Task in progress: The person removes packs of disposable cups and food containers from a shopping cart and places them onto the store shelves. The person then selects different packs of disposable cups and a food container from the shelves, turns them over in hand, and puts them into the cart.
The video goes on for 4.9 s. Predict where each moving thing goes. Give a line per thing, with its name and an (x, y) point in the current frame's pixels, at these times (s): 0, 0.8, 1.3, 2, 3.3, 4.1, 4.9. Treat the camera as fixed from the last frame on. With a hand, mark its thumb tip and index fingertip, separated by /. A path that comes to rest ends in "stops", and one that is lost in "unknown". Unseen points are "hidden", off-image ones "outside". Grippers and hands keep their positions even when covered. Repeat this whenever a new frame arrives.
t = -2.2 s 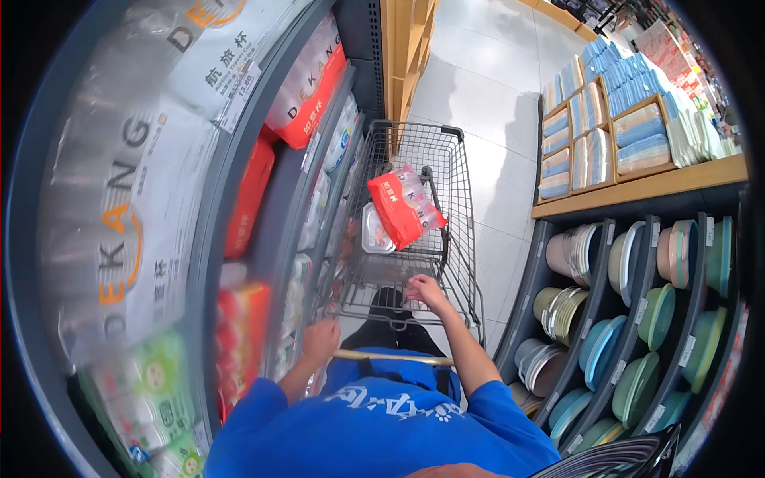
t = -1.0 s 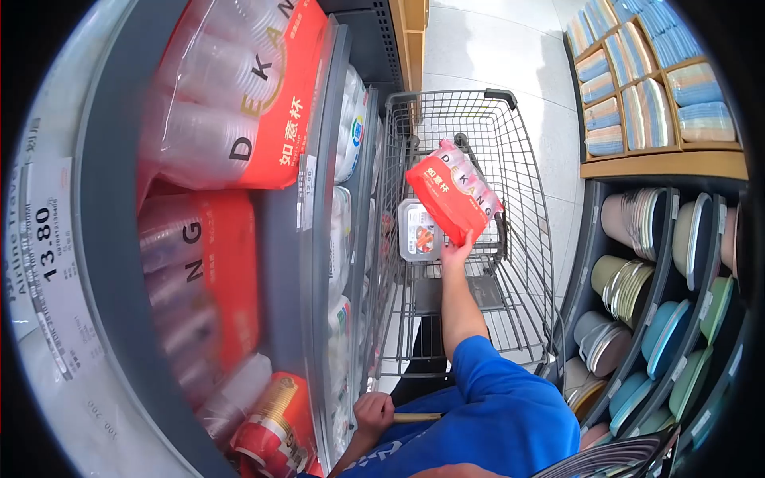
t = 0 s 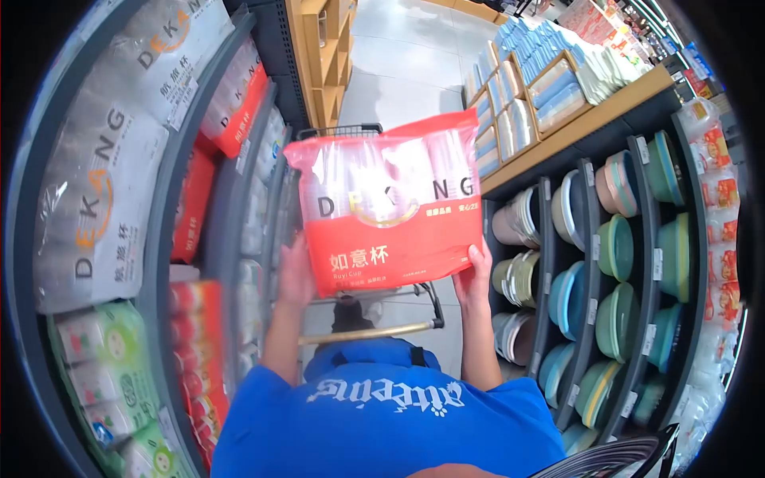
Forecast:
red DEKANG pack of disposable cups: (388, 206) (415, 201) (425, 206) (423, 211) (396, 224) (392, 230) (391, 231)
left hand: (292, 246)/(314, 225) (316, 291)/(334, 290) (323, 292)/(341, 282) (323, 298)/(332, 277) (341, 308)/(315, 261) stops
right hand: (474, 245)/(464, 225) (502, 267)/(492, 241) (509, 275)/(501, 244) (511, 277)/(500, 245) (494, 282)/(488, 242) (492, 283)/(483, 244) (492, 283)/(482, 246)

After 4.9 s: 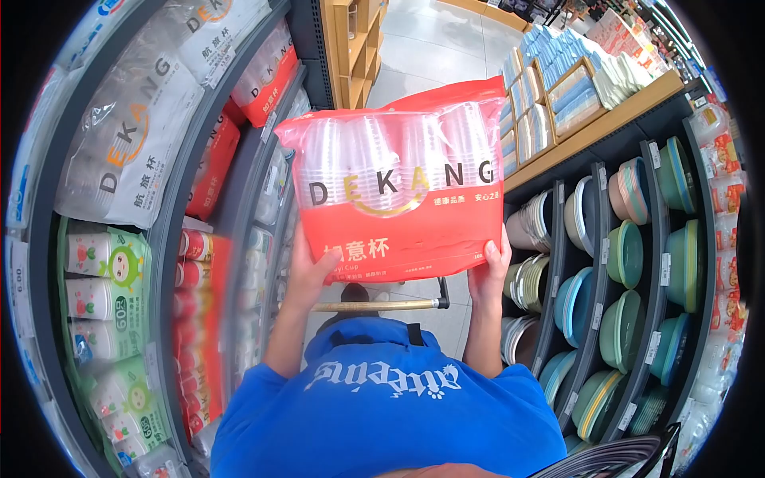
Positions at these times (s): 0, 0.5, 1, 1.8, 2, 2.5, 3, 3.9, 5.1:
red DEKANG pack of disposable cups: (398, 188) (396, 195) (424, 192) (355, 195) (342, 195) (360, 208) (363, 208) (368, 210) (371, 210)
left hand: (338, 248)/(320, 209) (326, 236)/(317, 204) (338, 233)/(313, 202) (317, 247)/(316, 216) (277, 249)/(293, 221) (266, 236)/(294, 218) (273, 234)/(299, 216) (284, 233)/(306, 219) (301, 243)/(299, 207)
right hand: (491, 242)/(485, 212) (485, 245)/(470, 221) (455, 251)/(467, 218) (382, 278)/(389, 247) (451, 230)/(460, 206) (482, 239)/(456, 215) (482, 239)/(456, 213) (483, 245)/(459, 220) (478, 251)/(459, 222)

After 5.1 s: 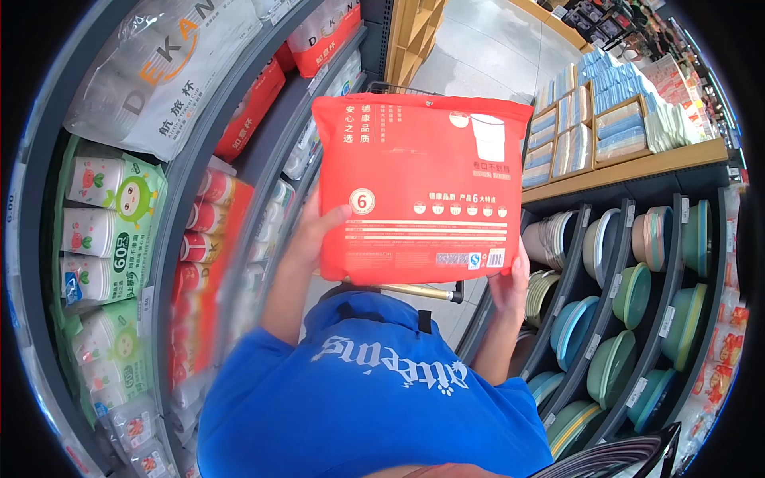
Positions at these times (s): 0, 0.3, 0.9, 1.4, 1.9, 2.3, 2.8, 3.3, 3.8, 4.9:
red DEKANG pack of disposable cups: (421, 189) (439, 211) (429, 189) (400, 210) (336, 156) (276, 96) (272, 103) (267, 112) stops
wire shopping cart: (424, 288) (424, 288) (424, 288) (424, 288) (424, 288) (424, 288) (377, 159) (401, 190) (371, 241) (311, 391)
left hand: (347, 208)/(346, 168) (358, 231)/(360, 174) (411, 226)/(400, 198) (325, 216)/(336, 183) (305, 199)/(287, 171) (262, 148)/(239, 145) (250, 137)/(232, 137) (349, 248)/(347, 234) (329, 272)/(328, 255) (287, 350)/(282, 338)
right hand: (520, 258)/(503, 223) (518, 276)/(503, 236) (391, 267)/(414, 229) (473, 235)/(505, 197) (415, 174)/(441, 124) (399, 211)/(409, 175) (426, 298)/(428, 286) (434, 292)/(435, 287) (427, 307)/(426, 304) (369, 396)/(372, 393)

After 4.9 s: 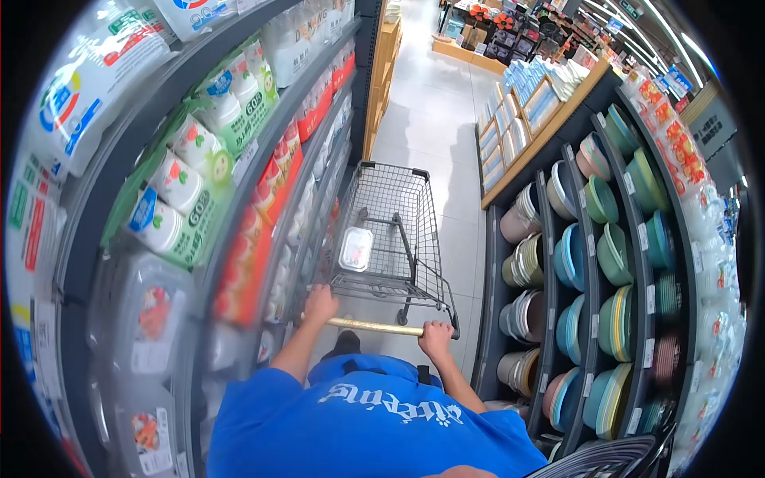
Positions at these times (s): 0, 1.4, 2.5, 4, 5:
clear plastic food container pack: (355, 249) (355, 249) (343, 327) (338, 326) (237, 380)
wire shopping cart: (392, 239) (362, 387) (369, 328) (320, 364) (320, 364)
left hand: (335, 299)/(327, 290) (338, 460)/(327, 452) (312, 438)/(309, 437) (310, 403)/(294, 373) outside/(150, 462)
right hand: (425, 333)/(427, 330) (429, 441)/(428, 436) (357, 335)/(362, 334) (346, 360)/(344, 328) (276, 457)/(260, 393)

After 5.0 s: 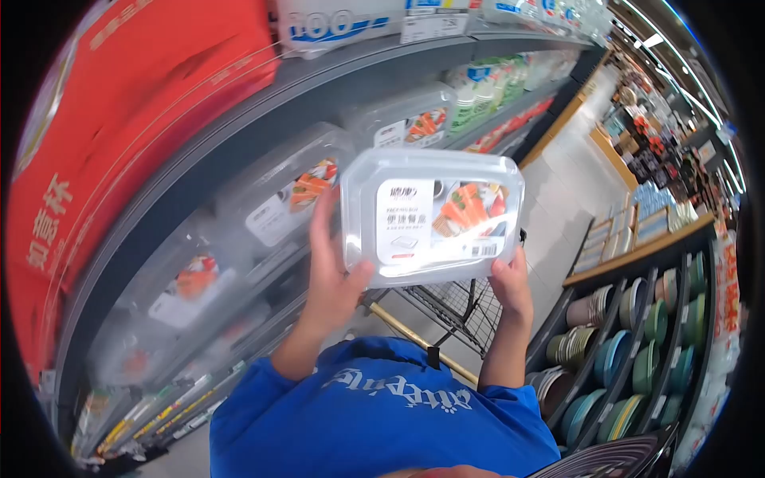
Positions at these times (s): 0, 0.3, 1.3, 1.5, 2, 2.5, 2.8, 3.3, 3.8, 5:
clear plastic food container pack: (433, 217) (349, 173) (295, 187) (295, 193) (294, 193) (289, 183) (289, 183) (289, 183) (289, 183) hidden
wire shopping cart: (454, 308) (454, 308) (454, 308) (454, 308) (454, 308) (454, 308) (524, 272) (589, 240) (619, 215) (586, 161)
left hand: (372, 253)/(332, 188) (333, 258)/(239, 200) (253, 221)/(195, 205) (257, 226)/(203, 209) (258, 236)/(206, 205) (384, 323)/(395, 301) (388, 321)/(389, 316) (444, 286)/(441, 282) (502, 255)/(499, 250) (527, 214)/(523, 218)
right hand: (489, 260)/(481, 222) (439, 159)/(414, 156) (310, 149)/(338, 101) (309, 135)/(339, 105) (304, 144)/(336, 113) (455, 331)/(472, 325) (469, 363)/(465, 378) (513, 338)/(507, 349) (558, 295)/(553, 304) (575, 248)/(575, 257)

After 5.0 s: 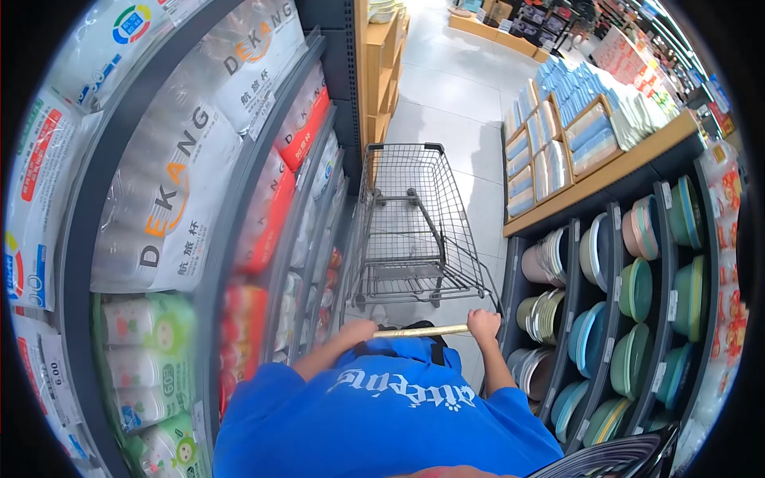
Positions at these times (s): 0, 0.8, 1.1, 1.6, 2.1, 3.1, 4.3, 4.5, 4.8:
wire shopping cart: (415, 229) (419, 216) (411, 216) (397, 213) (390, 213) (437, 253) stops
white and clear pack of disposable cups: (302, 233) (302, 233) (302, 233) (307, 228) (314, 220) (443, 209) (459, 196) stops
left hand: (371, 336)/(372, 336) (358, 332)/(360, 315) (325, 258)/(319, 253) (296, 245)/(288, 250) (309, 254)/(298, 250) (363, 189)/(380, 188) (370, 207)/(375, 212) stops
right hand: (471, 311)/(477, 319) (450, 307)/(456, 312) (451, 306)/(454, 309) (431, 296)/(435, 298) (430, 295)/(433, 297) (494, 238)/(503, 213) (509, 230)/(513, 214) stops

